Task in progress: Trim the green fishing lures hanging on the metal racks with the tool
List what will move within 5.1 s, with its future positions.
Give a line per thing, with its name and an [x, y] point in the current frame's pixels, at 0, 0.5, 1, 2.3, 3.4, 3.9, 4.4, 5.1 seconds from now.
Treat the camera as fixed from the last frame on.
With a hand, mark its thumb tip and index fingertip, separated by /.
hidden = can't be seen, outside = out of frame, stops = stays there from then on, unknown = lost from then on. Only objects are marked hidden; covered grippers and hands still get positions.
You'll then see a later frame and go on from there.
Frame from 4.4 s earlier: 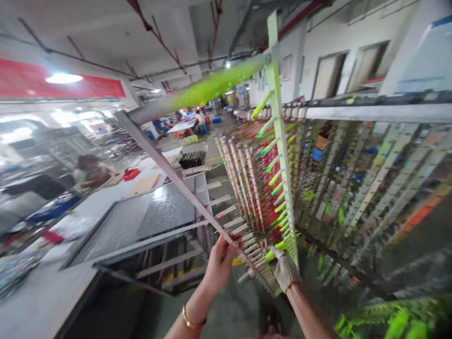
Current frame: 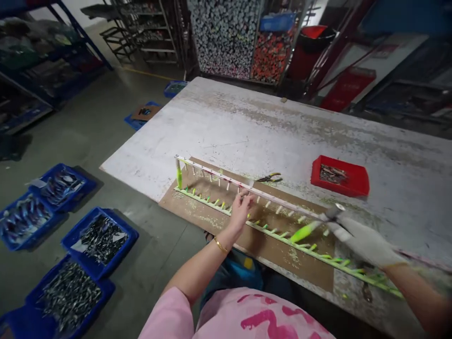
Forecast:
metal rack of green fishing lures: [305, 232] [302, 215] [287, 215] [291, 226] [322, 226] [304, 231] [302, 230] [304, 234]
metal cutting pincers: [367, 292] [367, 292] hidden [363, 266] [384, 290] [315, 258] [318, 268] [321, 284]
left hand: [251, 196]/[250, 196] [299, 223]/[298, 220] [290, 218]/[285, 223] [293, 230]/[288, 234] [298, 202]/[296, 197] [265, 229]/[266, 229] [291, 242]/[287, 239] [293, 247]/[297, 248]

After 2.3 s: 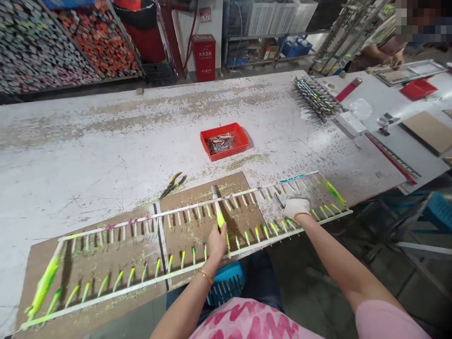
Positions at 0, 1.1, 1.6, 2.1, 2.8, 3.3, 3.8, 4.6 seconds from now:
metal rack of green fishing lures: [221, 221] [226, 215] [229, 220] [230, 217] [231, 222] stops
metal cutting pincers: [280, 202] [290, 218] [245, 237] [251, 250] [261, 271] [249, 273] [244, 276] [244, 279]
left hand: [223, 224]/[223, 231] [194, 212]/[192, 206] [198, 251]/[200, 250] [230, 235]/[225, 235] [231, 240]/[236, 236] [231, 245]/[234, 242] stops
right hand: [282, 209]/[288, 206] [292, 225]/[292, 226] [250, 239]/[251, 241] unknown

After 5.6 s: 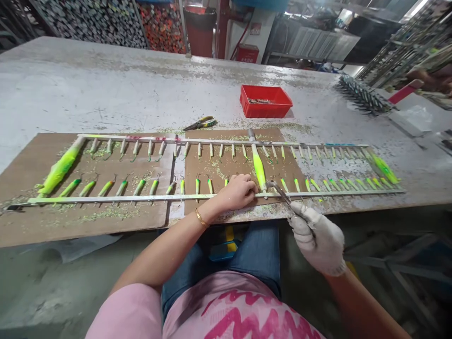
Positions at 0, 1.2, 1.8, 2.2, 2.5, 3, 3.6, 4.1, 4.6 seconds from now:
metal cutting pincers: [285, 198] [274, 205] [272, 205] [278, 204] [278, 202] [278, 205] [281, 206] [282, 207] [277, 209]
right hand: [289, 219]/[285, 206] [285, 219]/[282, 208] [284, 221]/[281, 210] [286, 221]/[283, 210] [285, 221]/[282, 209] [285, 220]/[281, 208] [291, 222]/[289, 209] [291, 225]/[289, 212] [287, 230]/[286, 217]

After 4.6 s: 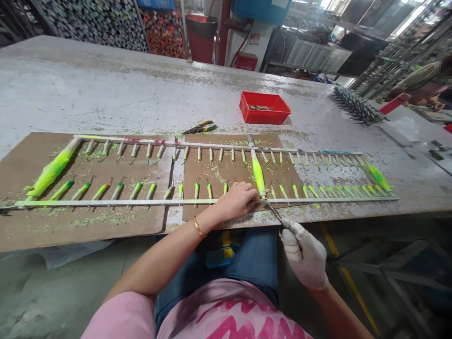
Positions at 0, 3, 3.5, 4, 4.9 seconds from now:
metal cutting pincers: [277, 215] [287, 212] [277, 214] [281, 211] [283, 210]

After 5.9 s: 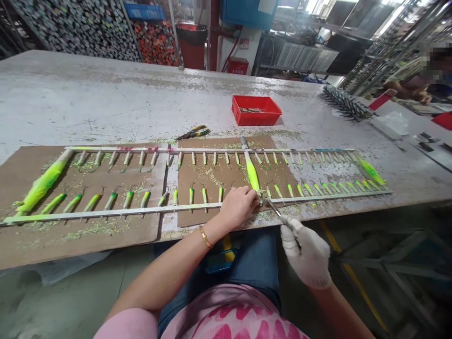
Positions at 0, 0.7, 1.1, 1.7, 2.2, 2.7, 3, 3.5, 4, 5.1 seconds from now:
metal cutting pincers: [280, 215] [286, 209] [291, 205] [290, 205] [280, 211] [273, 209] [275, 209] [275, 206] [282, 208] [288, 205]
right hand: [285, 228]/[284, 214] [289, 229]/[288, 216] [289, 228]/[286, 214] [286, 227]/[286, 213] [286, 224]/[286, 212] [284, 224]/[283, 212] [285, 224]/[283, 212] [278, 219]/[278, 210] [290, 230]/[292, 218] [290, 227]/[290, 215]

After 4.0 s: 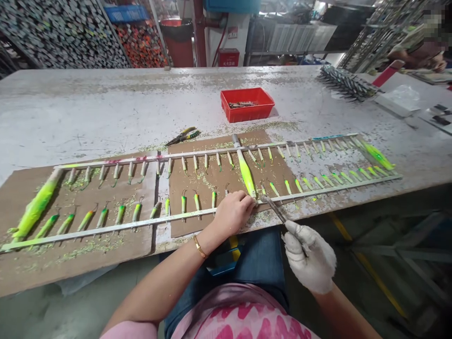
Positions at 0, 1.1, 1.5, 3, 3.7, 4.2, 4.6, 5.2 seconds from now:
metal cutting pincers: [278, 212] [284, 208] [272, 213] [298, 213] [283, 210] [280, 220] [279, 223] [273, 220]
left hand: [253, 203]/[249, 208] [253, 202]/[250, 206] [253, 202]/[250, 206] [250, 202]/[254, 203] [249, 202]/[253, 199] [230, 195]/[220, 199] [232, 194]/[229, 196] [236, 196]/[237, 196]
right hand: [288, 235]/[288, 223] [287, 232]/[286, 220] [284, 231]/[283, 220] [291, 240]/[281, 232] [290, 236]/[291, 221] [287, 242]/[287, 229] [287, 245]/[287, 231] [282, 241]/[280, 229]

